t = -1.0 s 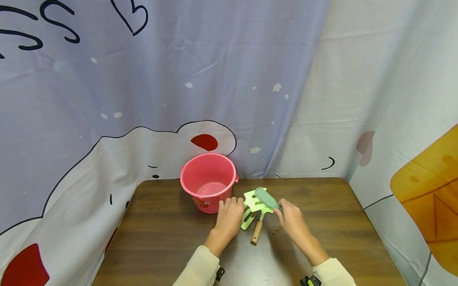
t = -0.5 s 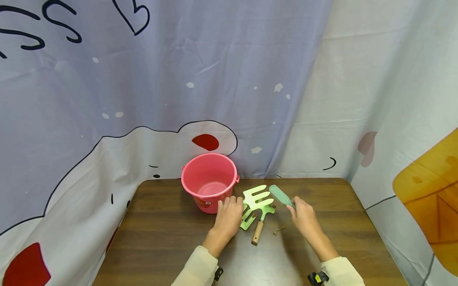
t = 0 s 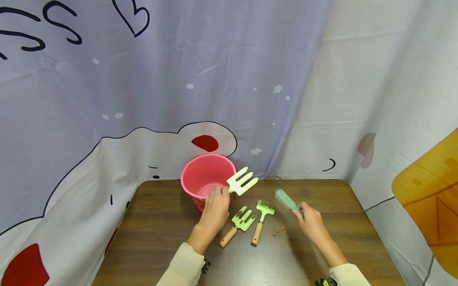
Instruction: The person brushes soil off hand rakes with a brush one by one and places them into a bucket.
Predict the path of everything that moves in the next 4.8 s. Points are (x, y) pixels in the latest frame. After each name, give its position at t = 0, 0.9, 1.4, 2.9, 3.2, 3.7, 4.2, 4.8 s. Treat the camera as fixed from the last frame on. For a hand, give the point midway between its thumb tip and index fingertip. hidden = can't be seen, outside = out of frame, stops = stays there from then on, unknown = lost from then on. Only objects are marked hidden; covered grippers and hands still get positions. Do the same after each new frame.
green cleaning brush: (289, 203) (291, 205) (292, 214) (292, 214) (293, 214) (292, 214) (296, 210) (293, 207)
green hand fork with wooden handle: (232, 188) (207, 183) (207, 186) hidden (210, 194) (209, 195) hidden hidden
left hand: (225, 197) (203, 189) (200, 189) (208, 190) (208, 190) (206, 191) (206, 186) (209, 180)
right hand: (295, 209) (295, 212) (296, 220) (296, 221) (298, 221) (297, 221) (300, 218) (298, 212)

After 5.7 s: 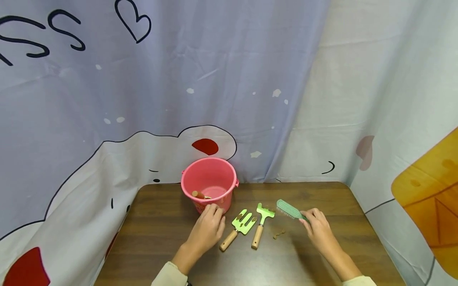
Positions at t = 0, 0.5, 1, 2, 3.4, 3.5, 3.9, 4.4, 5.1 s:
green cleaning brush: (293, 211) (293, 214) (292, 216) (292, 219) (289, 221) (289, 221) (287, 219) (284, 215) (275, 208)
green hand fork with wooden handle: (237, 229) (237, 228) (237, 228) (236, 228) (233, 224) (233, 224) (235, 224) (238, 217) (244, 209)
left hand: (224, 214) (230, 231) (235, 234) (229, 236) (228, 224) (228, 224) (231, 224) (232, 219) (237, 211)
right hand: (299, 215) (299, 217) (298, 219) (298, 222) (295, 223) (295, 223) (294, 222) (290, 218) (281, 213)

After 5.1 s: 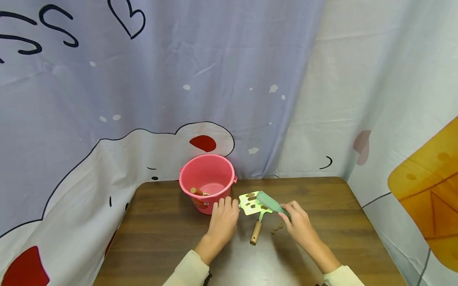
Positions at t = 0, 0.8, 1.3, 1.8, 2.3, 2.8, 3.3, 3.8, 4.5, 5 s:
green cleaning brush: (273, 204) (262, 206) (269, 204) (275, 200) (260, 206) (261, 206) (267, 205) (272, 203) (263, 204) (262, 208)
right hand: (279, 208) (269, 211) (276, 209) (281, 205) (266, 211) (268, 212) (273, 211) (279, 209) (270, 211) (270, 213)

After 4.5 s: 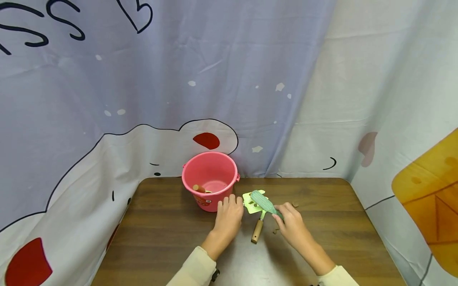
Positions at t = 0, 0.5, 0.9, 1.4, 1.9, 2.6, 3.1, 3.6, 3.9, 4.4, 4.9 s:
green cleaning brush: (266, 203) (264, 207) (268, 205) (275, 203) (267, 202) (265, 204) (274, 202) (280, 198) (270, 202) (263, 205) (274, 202)
right hand: (273, 211) (272, 212) (276, 210) (282, 209) (274, 209) (271, 211) (281, 207) (285, 204) (275, 209) (270, 210) (279, 207)

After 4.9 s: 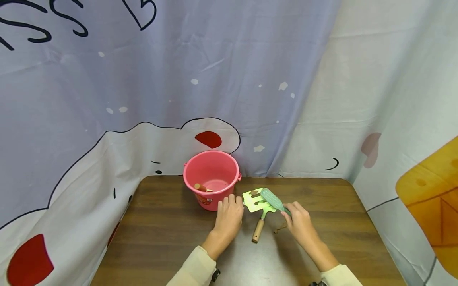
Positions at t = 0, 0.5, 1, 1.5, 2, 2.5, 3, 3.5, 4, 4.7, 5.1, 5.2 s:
green cleaning brush: (276, 202) (283, 200) (275, 198) (261, 201) (265, 199) (271, 197) (278, 195) (262, 201) (269, 198) (280, 195) (275, 195) (272, 198)
right hand: (281, 207) (288, 206) (280, 204) (268, 208) (272, 206) (278, 203) (283, 202) (270, 208) (276, 205) (285, 201) (281, 203) (278, 205)

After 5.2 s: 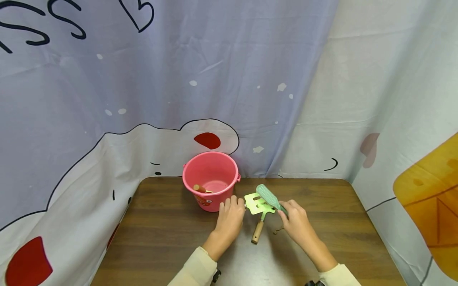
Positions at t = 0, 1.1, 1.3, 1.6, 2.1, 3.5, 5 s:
green cleaning brush: (271, 199) (278, 199) (284, 198) (282, 196) (270, 202) (286, 194) (273, 197)
right hand: (278, 206) (284, 206) (288, 205) (288, 204) (277, 209) (292, 202) (279, 205)

